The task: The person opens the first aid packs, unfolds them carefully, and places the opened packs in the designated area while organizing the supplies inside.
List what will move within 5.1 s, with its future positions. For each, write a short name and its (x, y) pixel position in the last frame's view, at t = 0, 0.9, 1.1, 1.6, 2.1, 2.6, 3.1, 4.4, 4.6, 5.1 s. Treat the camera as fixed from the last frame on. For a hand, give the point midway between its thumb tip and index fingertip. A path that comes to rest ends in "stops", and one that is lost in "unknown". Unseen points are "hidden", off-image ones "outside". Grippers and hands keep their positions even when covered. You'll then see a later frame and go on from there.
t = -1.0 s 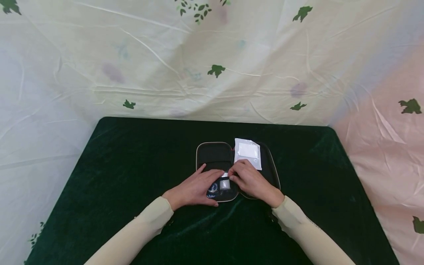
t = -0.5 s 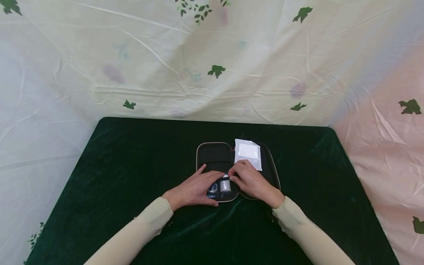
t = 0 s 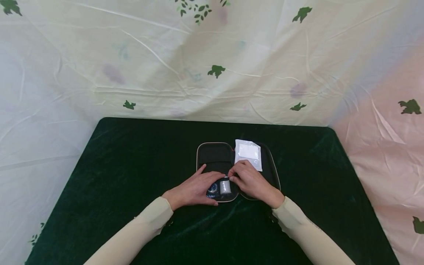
white square gauze packet: (248, 155) (248, 155) (248, 155) (248, 155) (249, 156) (249, 156) (249, 158) (238, 163) (234, 166) (227, 172)
left hand: (223, 189) (224, 190) (224, 189) (214, 175) (208, 166) (211, 161) stops
right hand: (230, 178) (231, 178) (234, 175) (243, 165) (247, 162) (246, 160) (247, 163) (238, 170) (234, 173) (226, 180)

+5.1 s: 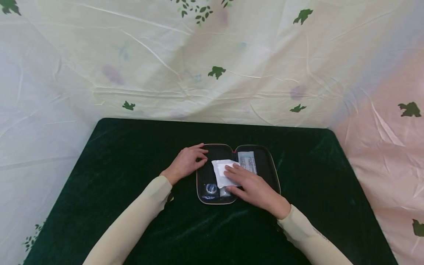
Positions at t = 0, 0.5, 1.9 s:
white square gauze packet: (227, 173) (221, 178) (216, 169)
right hand: (226, 181) (220, 186) (215, 179)

